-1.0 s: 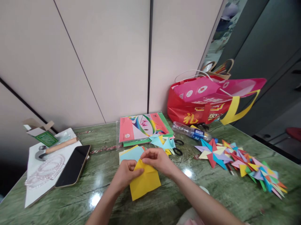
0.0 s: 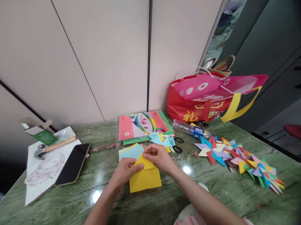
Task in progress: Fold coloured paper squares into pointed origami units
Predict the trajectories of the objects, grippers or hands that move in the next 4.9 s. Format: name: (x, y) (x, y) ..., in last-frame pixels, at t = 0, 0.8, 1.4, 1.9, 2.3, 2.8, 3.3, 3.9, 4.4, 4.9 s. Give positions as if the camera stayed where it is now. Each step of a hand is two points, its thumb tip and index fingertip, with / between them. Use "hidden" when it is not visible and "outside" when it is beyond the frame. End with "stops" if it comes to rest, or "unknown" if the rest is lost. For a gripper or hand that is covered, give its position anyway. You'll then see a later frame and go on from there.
yellow origami paper: (145, 176) (143, 173) (143, 173) (143, 173) (142, 174) (142, 173) (143, 175) (142, 172) (138, 169) (140, 172)
left hand: (146, 166)/(143, 171) (143, 162)/(141, 168) (143, 163)/(141, 168) (143, 163)/(142, 169) (143, 163)/(141, 168) (143, 162)/(140, 169) (145, 165)/(138, 172) (143, 162)/(138, 168) (139, 160)/(137, 163) unknown
right hand: (142, 156)/(144, 155) (141, 161)/(140, 159) (141, 161)/(139, 159) (141, 162)/(140, 159) (142, 161)/(140, 159) (142, 162)/(141, 155) (142, 154)/(144, 159) stops

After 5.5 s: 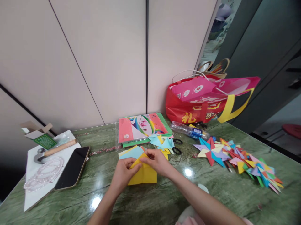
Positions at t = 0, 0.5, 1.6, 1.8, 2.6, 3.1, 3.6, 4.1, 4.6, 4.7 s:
yellow origami paper: (143, 171) (143, 170) (142, 175) (144, 172) (141, 165) (144, 165) (139, 153) (139, 148) stops
left hand: (144, 165)/(142, 167) (141, 162)/(142, 164) (138, 164)/(140, 162) (138, 169)/(143, 160) (139, 160)/(136, 159) (139, 161)/(139, 158) (135, 161)/(137, 158) (131, 158)/(134, 156) (134, 160)/(136, 158) (134, 160)/(136, 158)
right hand: (140, 159)/(144, 163) (141, 157)/(146, 161) (139, 161)/(144, 164) (141, 159)/(147, 162) (144, 157)/(144, 152) (145, 158)/(142, 159) (143, 159)/(143, 160) (146, 157)/(146, 150) (146, 157)/(147, 154) (145, 160)/(146, 153)

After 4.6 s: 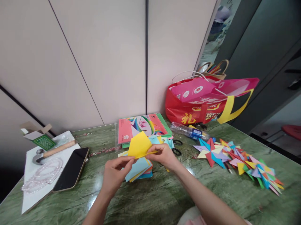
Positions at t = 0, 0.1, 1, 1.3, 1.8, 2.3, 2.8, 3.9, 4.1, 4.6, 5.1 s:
left hand: (134, 161)/(135, 159) (134, 161)/(136, 159) (137, 161)/(138, 155) (137, 159)/(134, 147) (140, 162)/(140, 155) (139, 161)/(141, 157) (139, 161)/(141, 156) (141, 163)/(143, 159) stops
right hand: (146, 159)/(147, 155) (145, 162)/(146, 154) (144, 153)/(149, 154) (145, 153)/(151, 152) (144, 155)/(150, 154) (144, 155)/(150, 154) (144, 155)/(150, 153) (143, 157)/(149, 151) (144, 156)/(149, 148) (145, 153)/(148, 143) (142, 161)/(148, 139)

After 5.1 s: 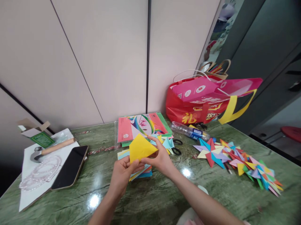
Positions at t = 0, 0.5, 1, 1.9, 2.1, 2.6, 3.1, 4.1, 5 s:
yellow origami paper: (141, 149) (141, 149) (135, 148) (145, 144) (145, 145) (148, 159) (143, 158) (139, 169) (139, 171)
left hand: (142, 161)/(142, 157) (142, 161)/(142, 157) (138, 158)/(138, 155) (141, 159)/(140, 155) (141, 159)/(140, 156) (141, 163)/(140, 161) (139, 158)/(141, 161) (136, 157)/(139, 161) (138, 159)/(139, 162)
right hand: (142, 161)/(148, 138) (147, 153)/(146, 141) (148, 153)/(148, 138) (145, 153)/(149, 145) (145, 154)/(148, 146) (147, 155)/(147, 142) (143, 157)/(143, 149) (140, 160)/(137, 158) (140, 160)/(141, 158)

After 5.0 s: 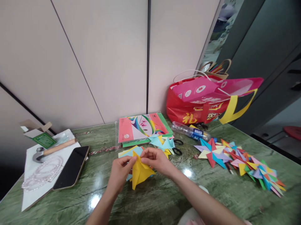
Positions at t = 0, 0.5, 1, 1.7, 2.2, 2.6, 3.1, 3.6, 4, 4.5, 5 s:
left hand: (139, 159)/(140, 162) (140, 160)/(141, 162) (141, 160)/(142, 164) (140, 160)/(141, 163) (140, 160)/(140, 167) (141, 161)/(141, 165) (141, 161)/(141, 164) (142, 160)/(142, 165) (143, 162)/(141, 165) (145, 165)/(143, 169) (145, 166)/(144, 171)
right hand: (141, 161)/(142, 158) (141, 163)/(143, 160) (141, 163)/(142, 160) (142, 161)/(142, 159) (142, 165)/(144, 161) (141, 167)/(142, 162) (141, 171)/(142, 162) (141, 170)/(142, 162) (140, 170)/(142, 163) (142, 160)/(142, 158) (141, 159)/(141, 161)

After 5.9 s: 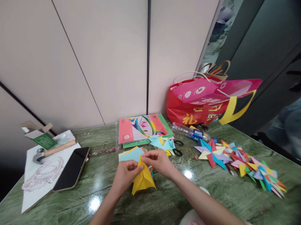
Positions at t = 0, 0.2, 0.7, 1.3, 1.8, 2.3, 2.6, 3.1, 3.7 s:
right hand: (142, 159)/(141, 160) (142, 159)/(141, 161) (141, 161)/(143, 159) (143, 171)/(140, 164) (144, 173)/(139, 163) (144, 173)/(138, 164) (142, 171)/(140, 162) (141, 165)/(144, 165) (142, 160)/(144, 162)

